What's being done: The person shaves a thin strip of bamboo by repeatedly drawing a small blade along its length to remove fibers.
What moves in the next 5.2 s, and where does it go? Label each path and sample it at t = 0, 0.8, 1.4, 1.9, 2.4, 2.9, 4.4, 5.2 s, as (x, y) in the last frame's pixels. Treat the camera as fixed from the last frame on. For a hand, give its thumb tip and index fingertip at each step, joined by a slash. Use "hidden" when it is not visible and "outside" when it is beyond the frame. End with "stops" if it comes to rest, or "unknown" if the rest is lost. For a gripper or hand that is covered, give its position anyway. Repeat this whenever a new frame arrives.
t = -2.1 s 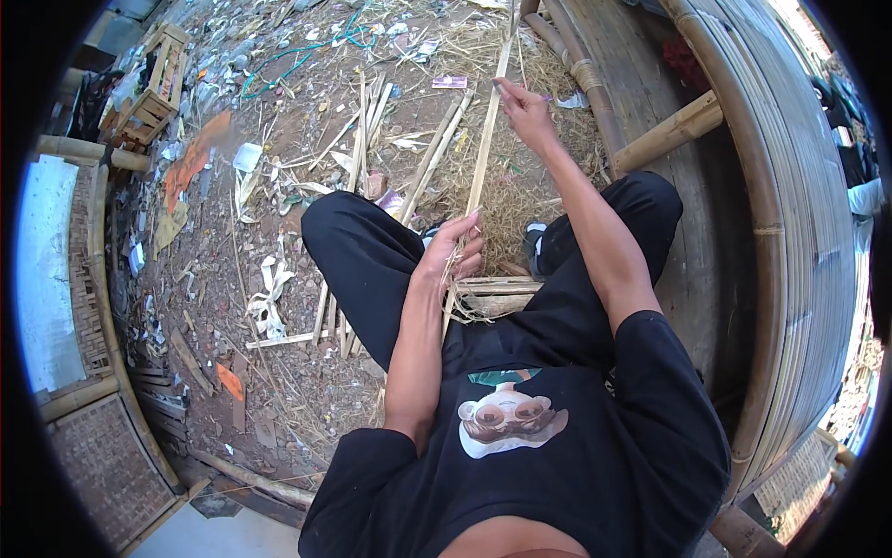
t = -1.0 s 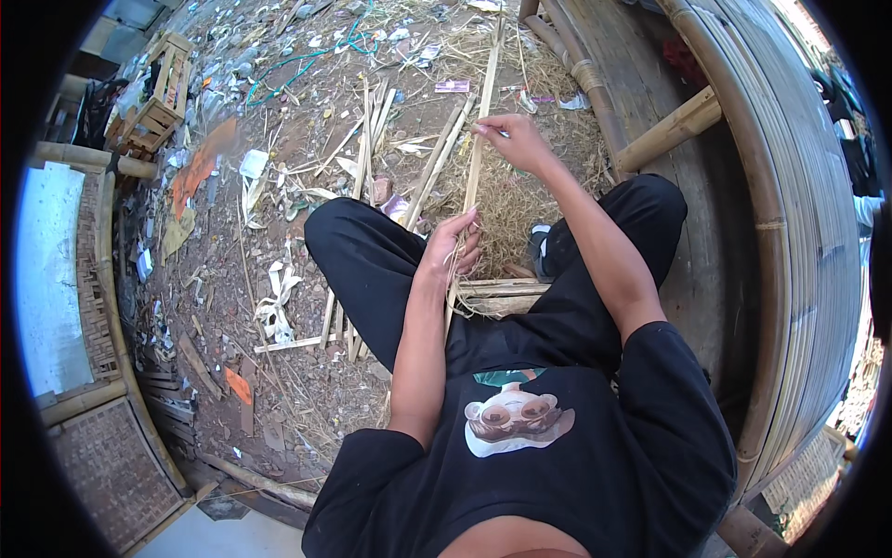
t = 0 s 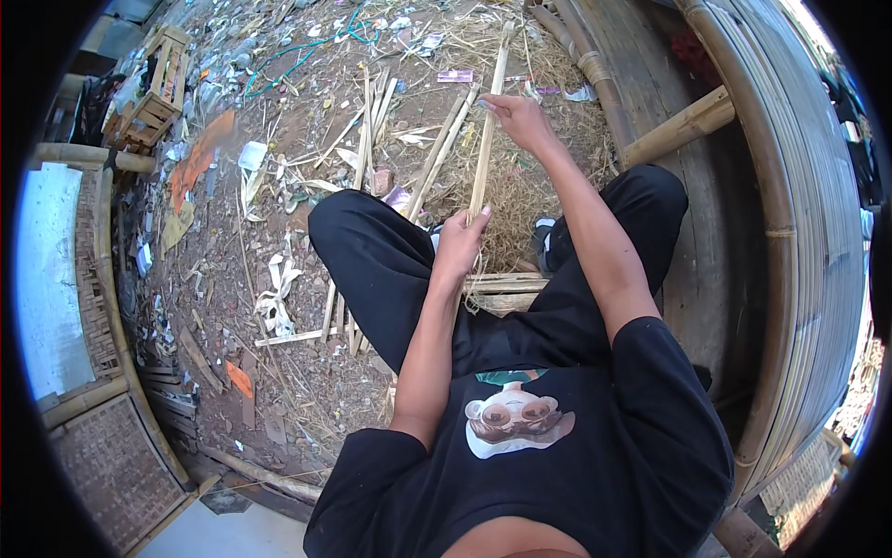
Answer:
long pale bamboo strip with frayed fibers: (479, 184) (478, 189) (476, 185) (460, 184) (454, 174) (464, 185) (475, 186) (461, 187)
small metal blade: (489, 107) (486, 137) (492, 146) (488, 172) (526, 207) (487, 123) (491, 136) (487, 220)
left hand: (487, 206)/(485, 225) (485, 206)/(483, 224) (483, 203)/(481, 223) (477, 205)/(473, 218) (462, 188)/(470, 211) (475, 208)/(469, 212) (486, 208)/(483, 218) (472, 202)/(475, 212)
right hand: (492, 107)/(483, 95) (485, 134)/(476, 125) (479, 143)/(475, 134) (489, 172)/(475, 164) (527, 201)/(512, 189) (497, 125)/(477, 109) (481, 135)/(475, 122) (481, 217)/(468, 205)

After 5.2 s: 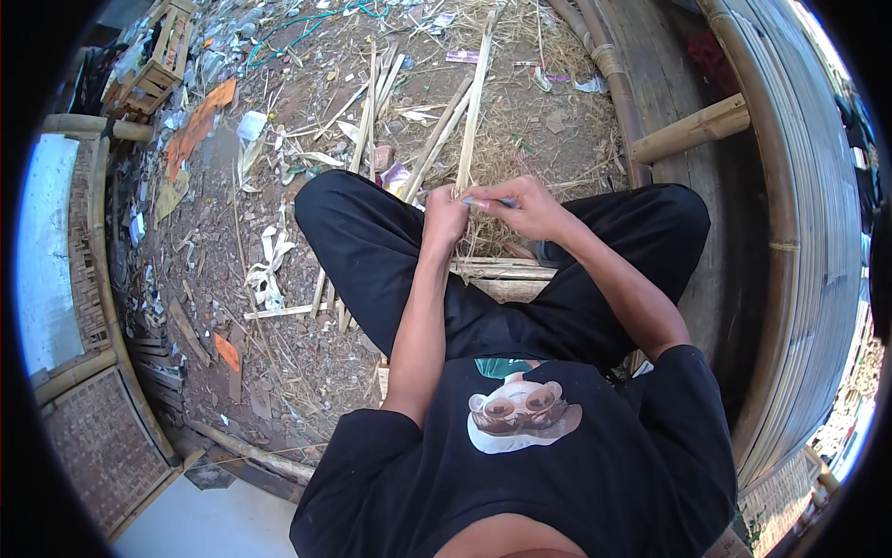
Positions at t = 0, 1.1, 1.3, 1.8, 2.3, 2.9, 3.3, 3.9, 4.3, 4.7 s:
long pale bamboo strip with frayed fibers: (464, 167) (482, 171) (456, 162) (480, 171) (489, 172) (488, 172) (472, 169) (476, 166) (477, 158) (477, 166)
small metal blade: (489, 202) (189, 428) (362, 232) (491, 131) (495, 110) (490, 135) (472, 161) (487, 129) (473, 149) (493, 141)
left hand: (474, 183)/(476, 194) (487, 185)/(483, 198) (468, 184)/(465, 197) (490, 186)/(487, 197) (495, 192)/(490, 198) (497, 193)/(490, 204) (481, 188)/(478, 200) stops
right hand: (484, 199)/(470, 186) (375, 415)/(327, 383) (314, 377)/(304, 349) (498, 135)/(484, 120) (503, 111)/(491, 98) (498, 135)/(486, 124) (482, 165)/(468, 151) (494, 135)/(483, 126) (469, 162)/(468, 138) (476, 157)/(470, 149)

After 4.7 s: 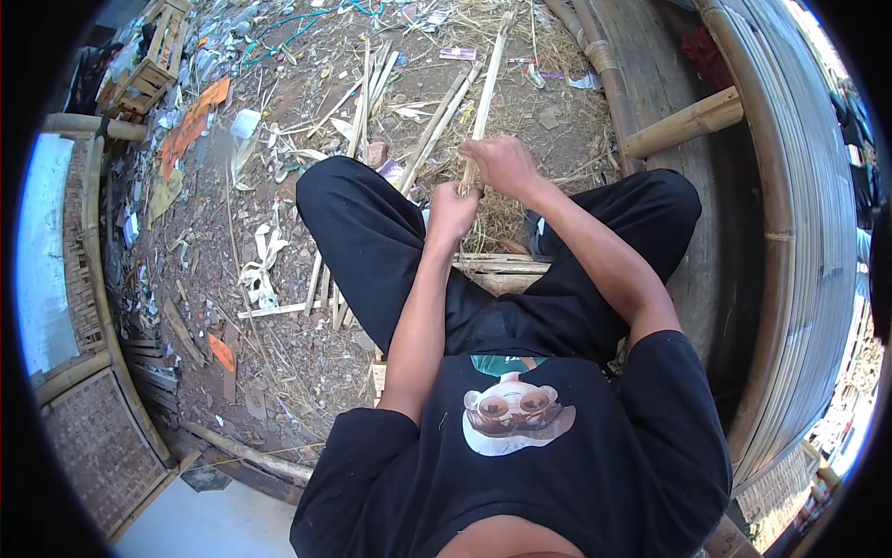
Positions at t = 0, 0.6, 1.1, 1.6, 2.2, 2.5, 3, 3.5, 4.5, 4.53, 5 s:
long pale bamboo strip with frayed fibers: (471, 160) (467, 161) (454, 155) (464, 154) (470, 158) (476, 161) (468, 163) (455, 156) (468, 140) (468, 141) (461, 148)
small metal blade: (487, 135) (514, 126) (534, 119) (476, 141) (487, 154) (496, 176) (516, 155) (524, 138) (498, 84) (499, 86) (516, 46)
left hand: (479, 186)/(476, 190) (484, 187)/(481, 182) (461, 167)/(468, 183) (448, 162)/(471, 185) (460, 166)/(474, 184) (469, 165)/(479, 182) (458, 163)/(471, 173) (458, 166)/(463, 178) (475, 160)/(483, 162) (475, 161)/(484, 166) (468, 170)/(475, 181)
right hand: (470, 152)/(464, 144) (489, 192)/(473, 184) (516, 120)/(523, 111) (470, 141)/(464, 145) (473, 148)/(469, 159) (480, 172)/(476, 182) (508, 145)/(498, 153) (527, 137)/(547, 141) (477, 56)/(480, 62) (478, 57)/(482, 66) (509, 46)/(500, 40)

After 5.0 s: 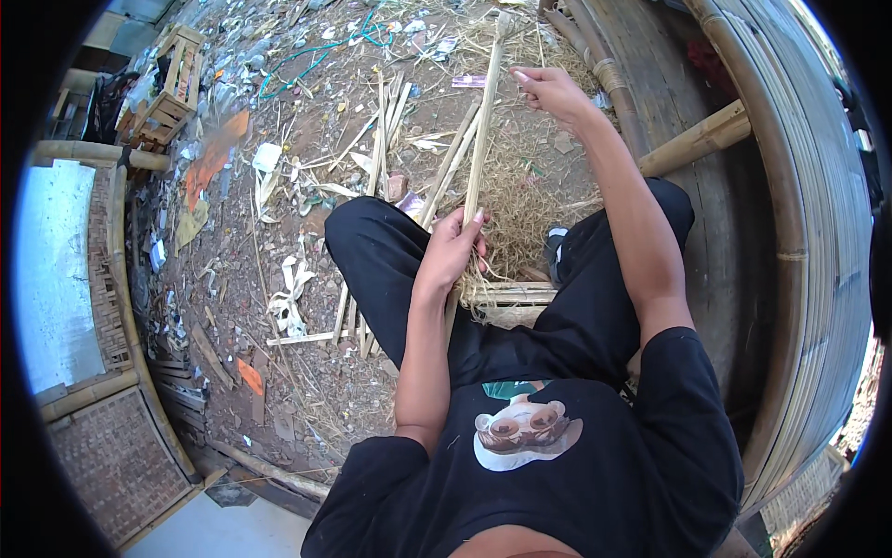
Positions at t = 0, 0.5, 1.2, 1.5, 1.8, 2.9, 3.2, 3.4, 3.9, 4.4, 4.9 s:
small metal blade: (521, 78) (494, 93) (496, 65) (496, 89) (481, 125) (468, 170) (478, 195) (475, 226) (500, 143) (484, 104) (479, 131)
left hand: (482, 209)/(490, 219) (479, 216)/(486, 223) (492, 215)/(485, 237) (490, 213)/(485, 232) (486, 211)/(482, 230) (484, 207)/(480, 225) (485, 209)/(478, 218) (495, 220)/(475, 214) (481, 205)/(477, 216) (484, 209)/(495, 215) (488, 210)/(487, 214)
right hand: (514, 78)/(505, 72) (510, 95)/(490, 79) (510, 64)/(496, 50) (505, 85)/(492, 76) (492, 114)/(475, 104) (473, 170)/(470, 163) (478, 193)/(469, 186) (484, 217)/(469, 215) (499, 141)/(500, 145) (494, 103)/(477, 86) (483, 137)/(470, 123)

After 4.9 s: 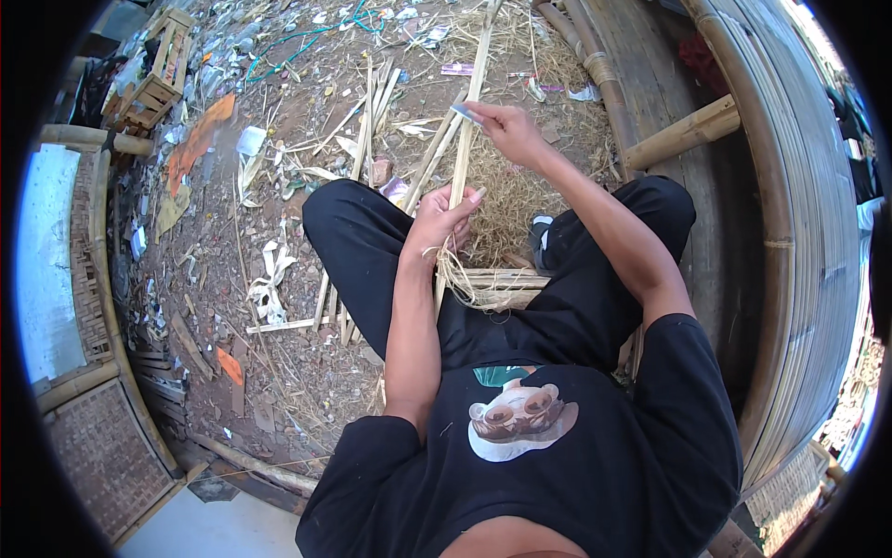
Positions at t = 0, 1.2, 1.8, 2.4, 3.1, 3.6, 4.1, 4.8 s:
small metal blade: (470, 114) (470, 143) (468, 112) (477, 127) (471, 190) (483, 163) (471, 125) (471, 146)
left hand: (476, 191)/(475, 196) (463, 216)/(455, 224) (463, 210)/(463, 215) (473, 197)/(472, 209) (472, 197)/(472, 197) (464, 198)/(462, 199) (478, 197)/(471, 197) (478, 196)/(468, 199)
right hand: (474, 120)/(461, 105) (460, 148)/(455, 128) (469, 115)/(465, 101) (474, 125)/(471, 114) (480, 187)/(467, 176) (479, 179)/(465, 166) (486, 127)/(467, 110) (478, 148)/(467, 134)

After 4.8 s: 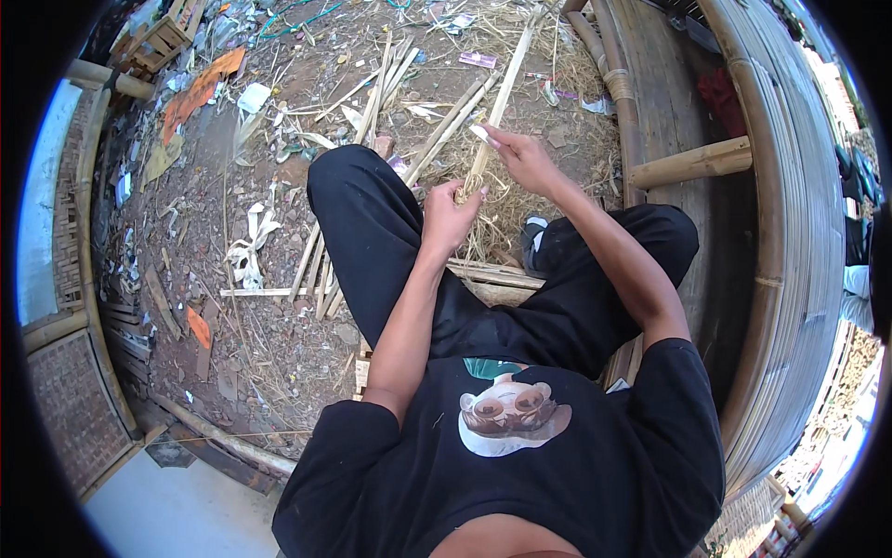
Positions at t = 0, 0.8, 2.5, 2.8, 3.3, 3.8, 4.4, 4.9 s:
long pale bamboo strip with frayed fibers: (477, 170) (475, 161) (474, 182) (464, 175) (459, 172) (465, 176) (468, 182) (471, 187)
small metal blade: (485, 137) (474, 157) (532, 70) (520, 73) (514, 73) (522, 82) (530, 91) (545, 55)
left hand: (485, 187)/(472, 189) (480, 187)/(469, 191) (479, 204)/(472, 210) (449, 184)/(462, 157) (478, 108)/(492, 113) (481, 112)/(507, 115) (491, 116)/(508, 120) (498, 130)/(512, 129)
right hand: (492, 140)/(483, 124) (482, 164)/(471, 141) (517, 64)/(518, 86) (503, 66)/(511, 85) (492, 75)/(499, 92) (515, 64)/(512, 87) (512, 78)/(512, 94) (549, 59)/(538, 41)

